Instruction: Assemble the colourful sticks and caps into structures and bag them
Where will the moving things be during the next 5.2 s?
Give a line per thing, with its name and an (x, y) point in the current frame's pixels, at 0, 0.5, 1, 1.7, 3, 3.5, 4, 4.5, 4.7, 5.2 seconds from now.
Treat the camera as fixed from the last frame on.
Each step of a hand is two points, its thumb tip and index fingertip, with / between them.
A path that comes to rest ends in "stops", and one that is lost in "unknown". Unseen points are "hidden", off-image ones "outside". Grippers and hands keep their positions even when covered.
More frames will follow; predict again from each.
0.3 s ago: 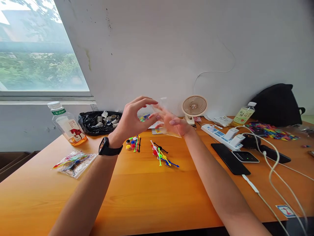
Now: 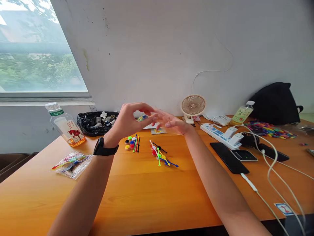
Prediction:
clear plastic bag: (164, 121) (160, 123) (156, 126) (163, 133) (146, 164) (145, 151) (151, 149) (153, 150) (152, 151) (148, 148)
black stick with round cap: (159, 147) (159, 147) (159, 147) (159, 147) (159, 147) (159, 147) (159, 147) (160, 148) (160, 148) (156, 117)
left hand: (157, 118)/(157, 113) (161, 135)/(168, 128) (161, 139)/(168, 135) (157, 130)/(158, 132) (148, 142)/(142, 144) (146, 140)/(146, 141) (149, 142)/(151, 144) stops
right hand: (165, 126)/(150, 111) (166, 133)/(150, 119) (163, 138)/(147, 124) (163, 126)/(149, 115) (167, 136)/(154, 138) (161, 154)/(167, 150) (162, 157)/(166, 152) (160, 156)/(165, 152) (161, 155)/(165, 151) (160, 117)/(160, 120)

